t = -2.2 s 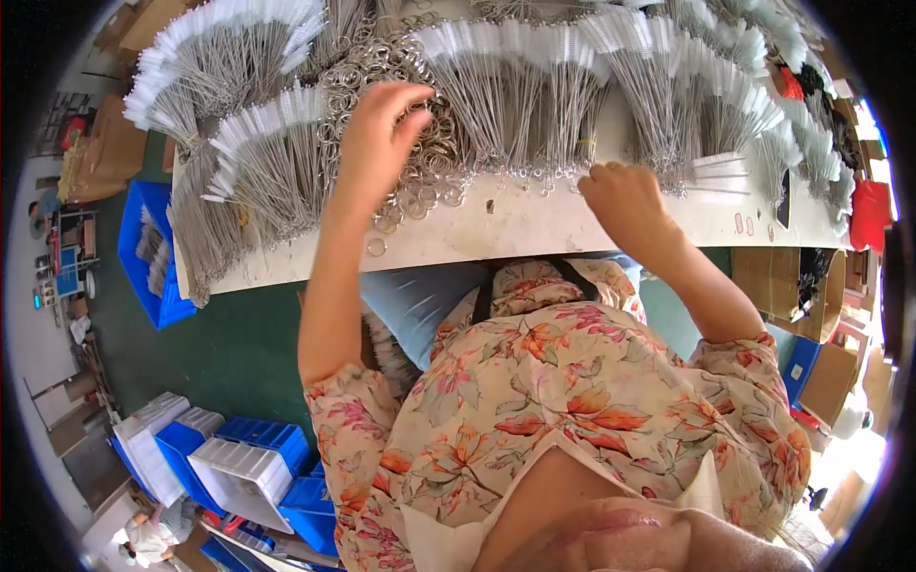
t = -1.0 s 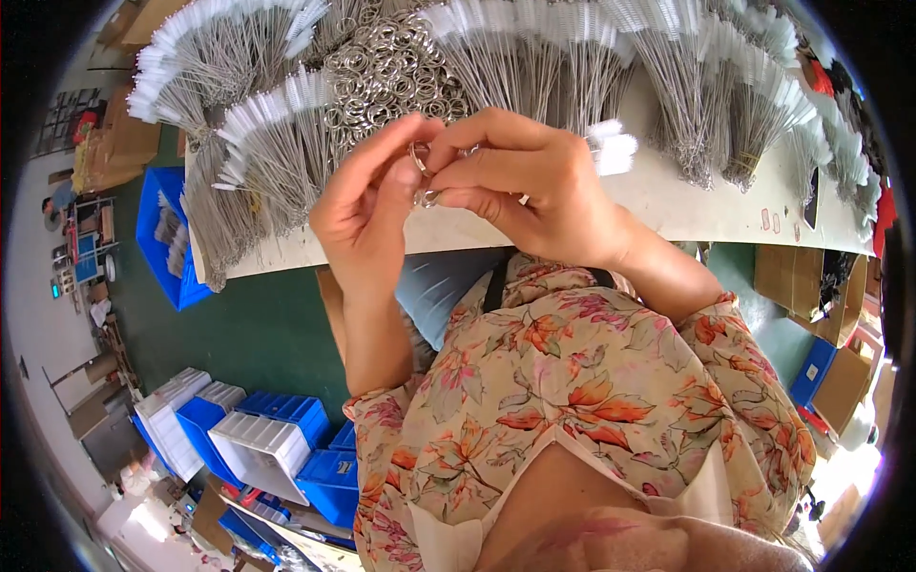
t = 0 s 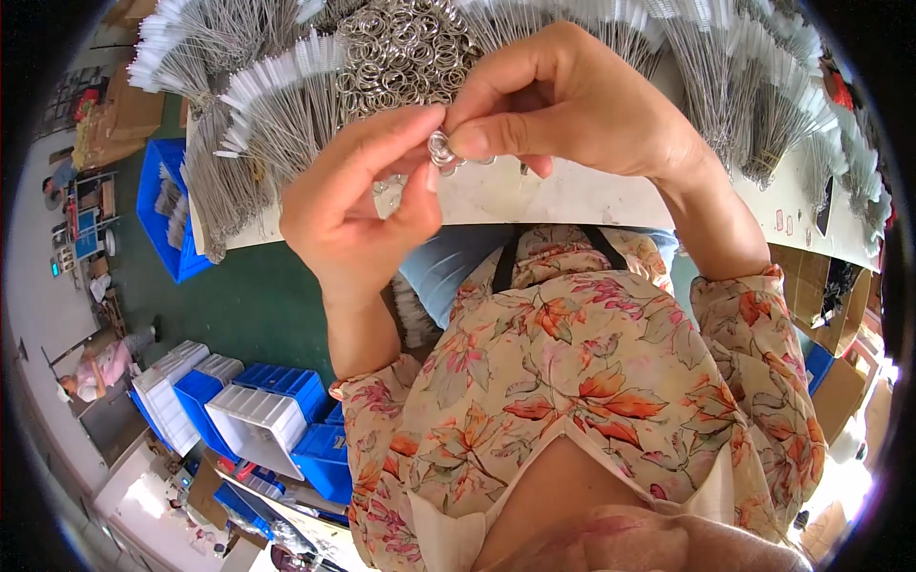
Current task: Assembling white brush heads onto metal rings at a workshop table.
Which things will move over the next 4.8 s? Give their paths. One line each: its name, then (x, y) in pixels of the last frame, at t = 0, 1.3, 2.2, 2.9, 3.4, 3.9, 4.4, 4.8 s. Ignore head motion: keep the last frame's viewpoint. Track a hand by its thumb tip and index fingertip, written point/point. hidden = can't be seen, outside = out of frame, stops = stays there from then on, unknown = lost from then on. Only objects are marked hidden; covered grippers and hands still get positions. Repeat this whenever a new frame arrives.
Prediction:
metal ring: (435, 149) (439, 144) (439, 148) (529, 196) stops
bunch of white wire brushes: hidden hidden hidden (623, 174) (603, 176) stops
bunch of assorted white wire brushes: hidden hidden hidden hidden hidden hidden (598, 25) (689, 80)
left hand: (427, 162)/(426, 108) (432, 166)/(426, 114) (428, 167)/(434, 113) (247, 147)/(247, 143) (215, 169)/(213, 176) (238, 160)/(240, 181) (196, 174)/(201, 184) (190, 178)/(194, 186)
right hand: (459, 147)/(454, 142) (470, 135)/(457, 145) (473, 175)/(465, 171) (550, 200)/(539, 192) (517, 34)/(535, 27) (521, 29)/(527, 26) (594, 10)/(583, 14) (684, 42)/(689, 60)

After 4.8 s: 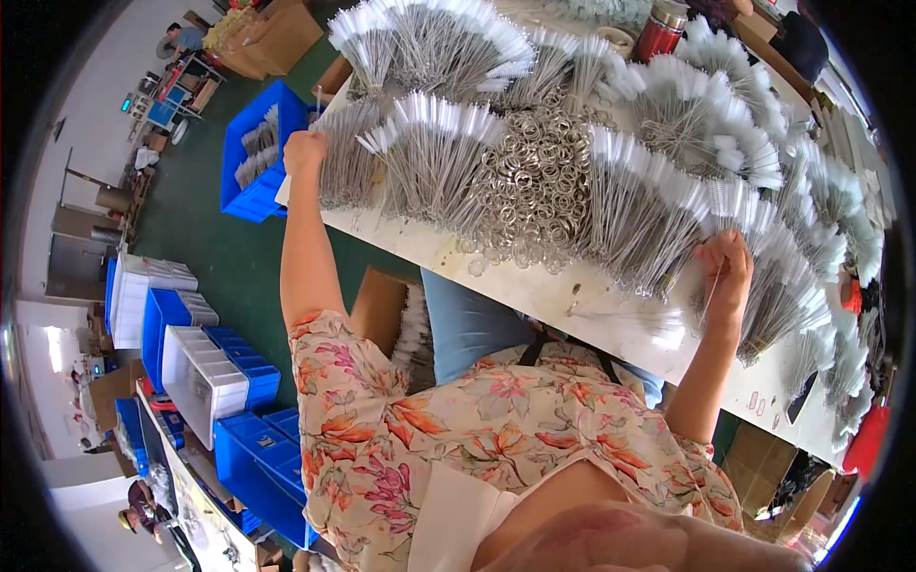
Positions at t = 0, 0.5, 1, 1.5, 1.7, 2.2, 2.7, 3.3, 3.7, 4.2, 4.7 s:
bunch of assorted white wire brushes: (720, 265) (809, 292) (779, 277) (800, 285) (858, 339) (821, 345) (880, 334) (771, 295) (718, 311) (772, 429) (731, 439)
few thin white wire brushes: (315, 114) hidden hidden hidden hidden (462, 42) (614, 115) (769, 263) (714, 283) (772, 429) (731, 439)
left hand: (322, 133)/(317, 142) (385, 147)/(376, 152) (391, 137)/(377, 145) (382, 127)/(369, 137) (380, 111)/(372, 117) (460, 69)/(450, 65) (600, 135)/(609, 155) (750, 307)/(755, 295) (768, 319)/(774, 310) (719, 370)/(739, 370) (669, 349)/(683, 343)
right hand: (728, 237)/(725, 251) (801, 295)/(788, 293) (781, 286)/(780, 283) (803, 292)/(801, 292) (848, 341)/(845, 334) (814, 346)/(816, 350) (867, 326)/(864, 318) (767, 302)/(756, 277) (775, 335)/(757, 322) (765, 375)/(759, 372) (711, 389)/(713, 388)

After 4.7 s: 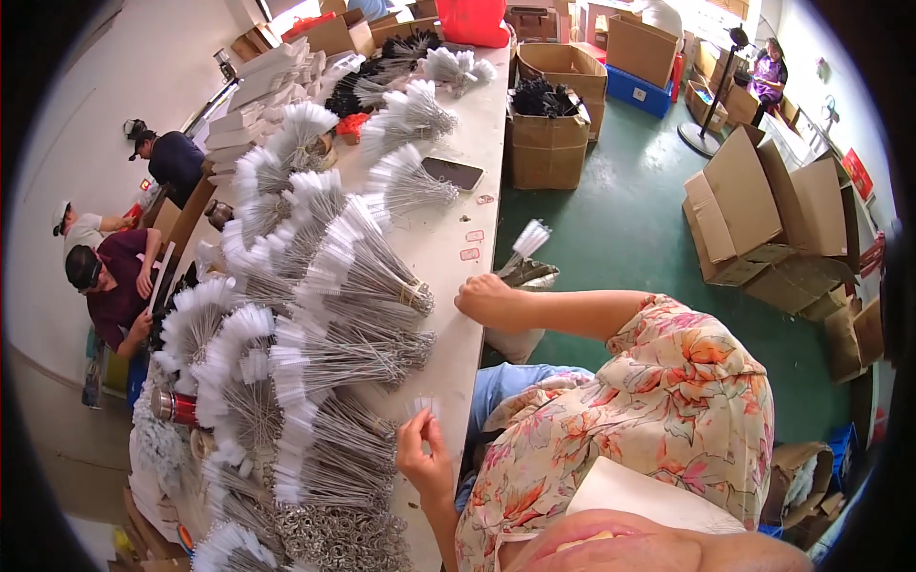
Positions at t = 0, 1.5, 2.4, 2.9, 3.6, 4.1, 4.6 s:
metal ring: hidden hidden hidden (420, 515) (384, 532) (335, 553) (342, 565)
bunch of white wire brushes: (425, 422) (425, 422) (425, 422) (425, 422) hidden hidden (376, 547)
bunch of assorted white wire brushes: (514, 259) (497, 277) (479, 359) (439, 422) (438, 437) (334, 538) (347, 560)
few thin white wire brushes: (514, 259) (497, 277) (479, 359) (439, 422) (438, 437) hidden hidden
left hand: (434, 421)/(424, 409) (434, 476)/(427, 470) (429, 512)/(433, 513) (416, 518)/(417, 520) (390, 541)/(372, 531) (346, 553)/(313, 552) (344, 564)/(313, 559)
right hand: (473, 313)/(472, 309) (463, 341)/(466, 338) (457, 446)/(460, 443) (442, 498)/(439, 492) (420, 513)/(419, 512) (329, 535)/(337, 538) (340, 556)/(341, 555)

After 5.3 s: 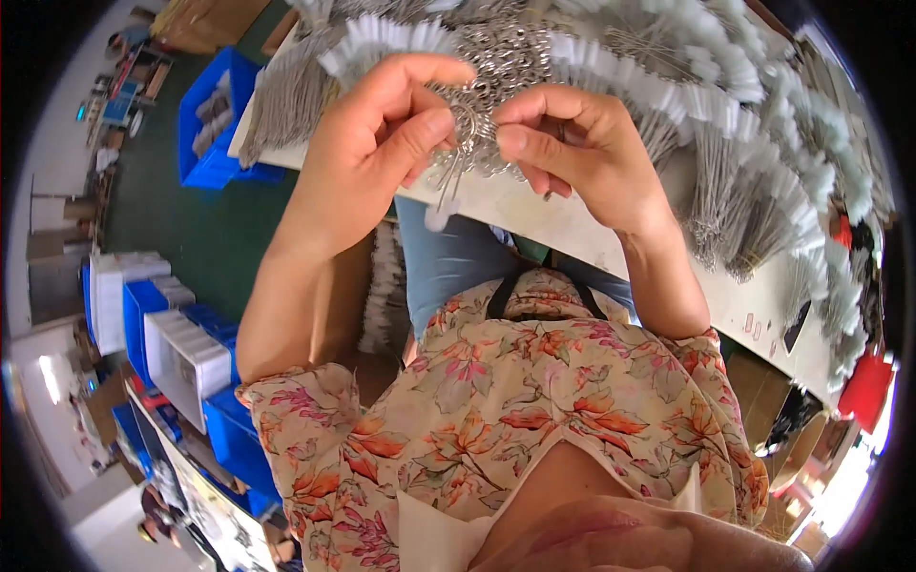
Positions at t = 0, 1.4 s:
bunch of white wire brushes: (449, 186) (356, 316)
bunch of assorted white wire brushes: (467, 160) (355, 316)
few thin white wire brushes: (467, 160) (355, 316)
left hand: (451, 118)/(463, 105) (391, 295)/(392, 295)
right hand: (501, 140)/(492, 137) (586, 234)/(599, 236)

